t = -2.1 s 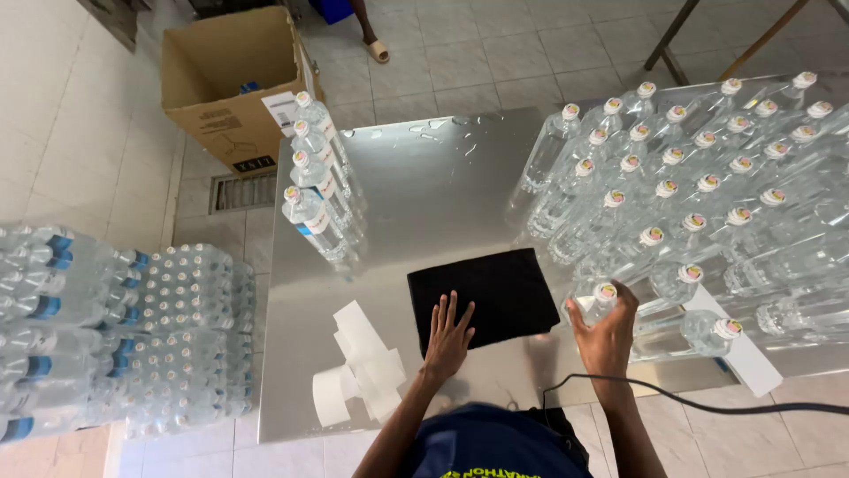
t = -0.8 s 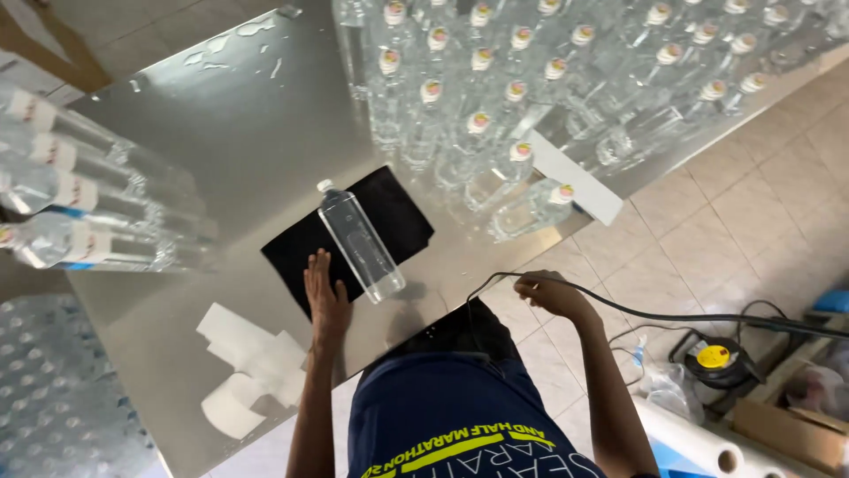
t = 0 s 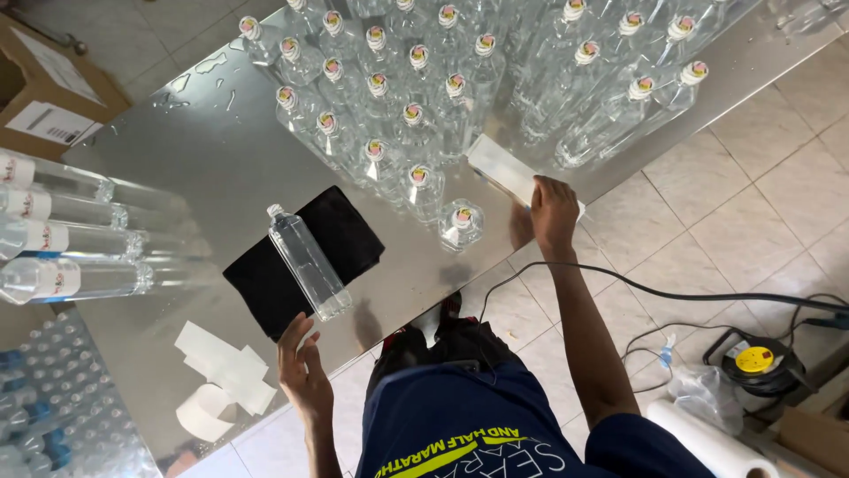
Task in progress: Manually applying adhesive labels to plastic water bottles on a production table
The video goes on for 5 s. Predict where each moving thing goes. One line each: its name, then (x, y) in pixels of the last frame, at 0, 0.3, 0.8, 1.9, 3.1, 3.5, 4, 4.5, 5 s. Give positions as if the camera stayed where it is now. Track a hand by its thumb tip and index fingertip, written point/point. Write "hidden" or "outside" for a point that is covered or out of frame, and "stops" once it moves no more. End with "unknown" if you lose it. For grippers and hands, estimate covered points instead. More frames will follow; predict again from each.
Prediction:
printed adhesive label: (520, 175) (545, 155) (357, 284) (253, 328) (296, 325) (304, 316) (328, 285) (309, 183) (219, 256)
white backing paper piece: hidden hidden hidden hidden (251, 310) (220, 319) (237, 370) (223, 381) (223, 381)
left hand: (307, 340)/(309, 323) (373, 309)/(386, 293) (321, 261)/(268, 213) (213, 325)/(200, 296) (242, 305)/(260, 279) (198, 308)/(223, 294) (228, 352)/(191, 355) (283, 315)/(289, 290) (244, 302)/(202, 277)
right hand: (540, 187)/(534, 179) (576, 181)/(575, 163) (381, 262)/(334, 260) (274, 325)/(275, 306) (296, 338)/(276, 306) (313, 330)/(302, 306) (335, 250)/(345, 249) (294, 134)/(304, 135) (237, 271)/(250, 285)

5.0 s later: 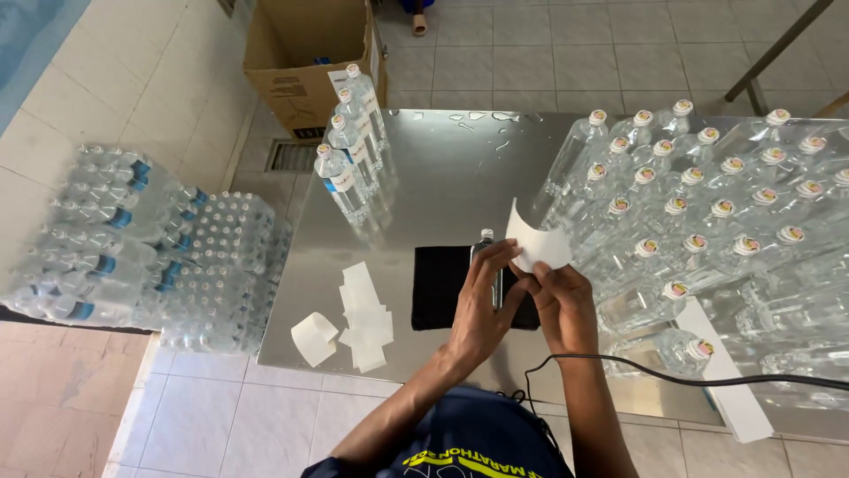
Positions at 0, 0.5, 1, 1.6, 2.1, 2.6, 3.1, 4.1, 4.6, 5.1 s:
printed adhesive label: (537, 242) (540, 263) (536, 260) (550, 273) (546, 282) (534, 276) (551, 268) (484, 260) (465, 259) (479, 257)
white backing paper piece: hidden hidden (476, 254) (495, 264) (496, 269) (474, 255) (430, 260) (382, 283) stops
left hand: (525, 283)/(518, 247) (504, 276)/(506, 268) (447, 264)/(453, 264) (453, 268)/(460, 268) (516, 275)/(523, 291) (457, 246)/(482, 260) (428, 264)/(432, 258) (465, 295)/(461, 260) (449, 269)/(452, 263) (489, 278)/(485, 263)
right hand: (534, 259)/(536, 275) (523, 279)/(524, 269) (577, 271)/(540, 250) (548, 274)/(550, 266) (541, 281)/(536, 277) (555, 276)/(537, 269) (560, 263)/(560, 257) (457, 297)/(460, 233) (535, 284)/(533, 276) (539, 267)/(531, 257)

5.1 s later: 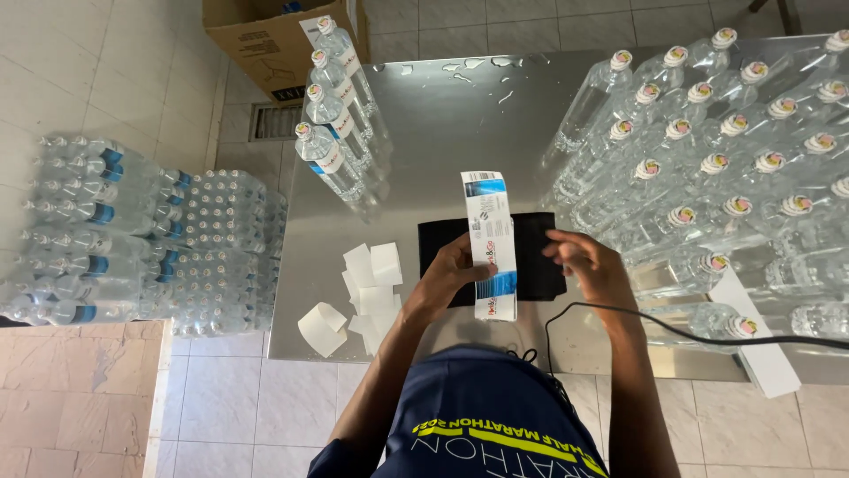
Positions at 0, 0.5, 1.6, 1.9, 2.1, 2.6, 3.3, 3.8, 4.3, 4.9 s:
clear plastic water bottle: (498, 251) (498, 251) (498, 251) (498, 251) (498, 251) (498, 251) (497, 252) (488, 245) (488, 258) (485, 266)
printed adhesive label: (491, 246) (486, 259) (501, 230) (501, 226) (501, 224) (501, 226) (492, 231) (483, 217) (473, 252) (485, 264)
left hand: (504, 269)/(498, 251) (438, 245)/(454, 234) (484, 216)/(480, 241) (484, 207)/(475, 236) (487, 202)/(475, 232) (486, 208)/(484, 230) (475, 223)/(481, 238) (460, 210)/(465, 239) (465, 242)/(458, 237) (456, 247)/(450, 238)
right hand: (558, 249)/(548, 235) (511, 240)/(510, 241) (517, 228)/(525, 232) (519, 229)/(527, 232) (519, 228)/(527, 231) (519, 229)/(528, 230) (510, 220)/(524, 225) (497, 236)/(534, 208) (444, 292)/(510, 245) (467, 321)/(527, 247)

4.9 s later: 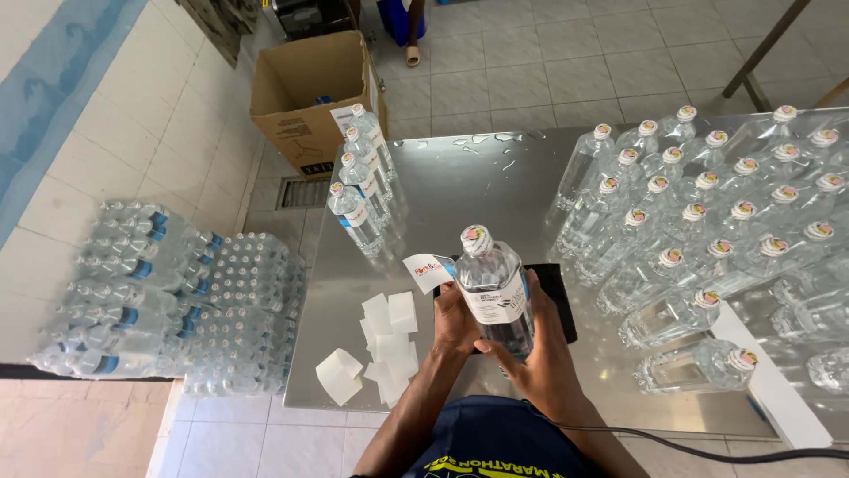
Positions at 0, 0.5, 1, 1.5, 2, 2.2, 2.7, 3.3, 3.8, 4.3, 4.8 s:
clear plastic water bottle: (496, 295) (538, 286) (493, 316) (470, 368) (453, 398) (458, 395) (438, 364) (343, 264) (347, 244) (355, 249) (355, 249)
printed adhesive label: (496, 300) (534, 300) (516, 317) (500, 356) (494, 370) (495, 385) (465, 356) (341, 274) (348, 249) stops
left hand: (470, 289)/(464, 281) (475, 275)/(462, 247) (502, 356)/(475, 271) (460, 442)/(457, 314) (422, 447)/(438, 330) (429, 448)/(448, 311) (443, 427)/(446, 291) (375, 272)/(318, 250) (375, 253)/(321, 238) (422, 339)/(417, 315) (477, 320)/(476, 295)
right hand: (481, 348)/(532, 278) (504, 324)/(555, 279) (506, 330)/(545, 290) (492, 369)/(521, 318) (514, 398)/(494, 338) (492, 410)/(487, 336) (451, 406)/(439, 325) (496, 356)/(500, 308) (506, 355)/(513, 321) (522, 365)/(525, 333) (600, 269)/(632, 239)

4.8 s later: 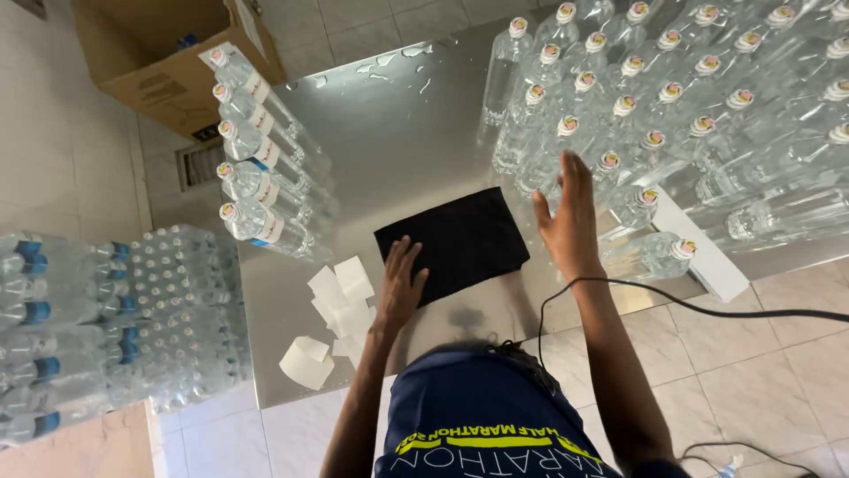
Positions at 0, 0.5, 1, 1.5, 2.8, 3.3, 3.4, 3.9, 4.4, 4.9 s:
clear plastic water bottle: (519, 134) (496, 149) (480, 222) (460, 251) stops
printed adhesive label: hidden hidden hidden hidden (694, 240) (805, 211) (724, 229) (500, 253) (500, 271) (497, 302)
left hand: (426, 269)/(419, 244) (430, 301)/(425, 278) (434, 301)/(431, 282) (425, 293)/(428, 279) (406, 296)/(411, 262) (417, 258)/(445, 272) (470, 239)/(479, 244) (452, 224)/(433, 195) (492, 278)/(494, 242) (464, 276)/(481, 267)
right hand: (537, 193)/(563, 155) (485, 145)/(511, 108) (487, 188)/(519, 154) (433, 214)/(452, 193) (694, 248)/(689, 242) (843, 242)/outside (788, 237)/(751, 198) (513, 273)/(505, 264) (505, 275)/(501, 266) (498, 300)/(483, 291)

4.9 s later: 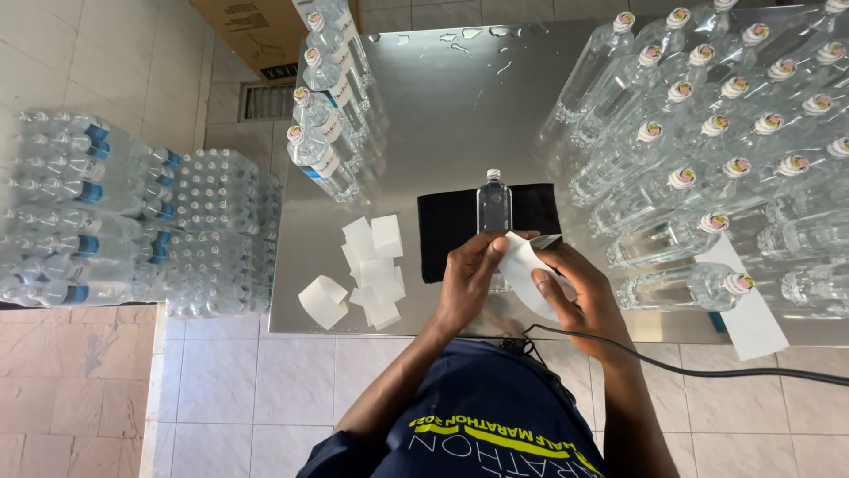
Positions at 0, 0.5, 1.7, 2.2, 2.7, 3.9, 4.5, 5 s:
printed adhesive label: (533, 272) (529, 284) (544, 255) (568, 172) (585, 198) (571, 194) (568, 201) (561, 208)
white backing paper piece: hidden (493, 249) (370, 268) (381, 270) stops
white backing paper piece: hidden hidden hidden hidden hidden (527, 198) (500, 178) (497, 195)
left hand: (509, 239)/(526, 236) (511, 243)/(511, 240) (380, 259)/(361, 240) (551, 238)/(555, 207) (569, 240)/(558, 203) (494, 204)/(513, 210) (542, 240)/(529, 202) (487, 196)/(508, 232)
right hand: (536, 270)/(523, 258) (534, 291)/(518, 260) (563, 228)/(574, 217) (586, 173)/(597, 168) (569, 219)/(564, 225) (548, 210)/(553, 199) (566, 216)/(570, 201) (574, 209)/(569, 203)

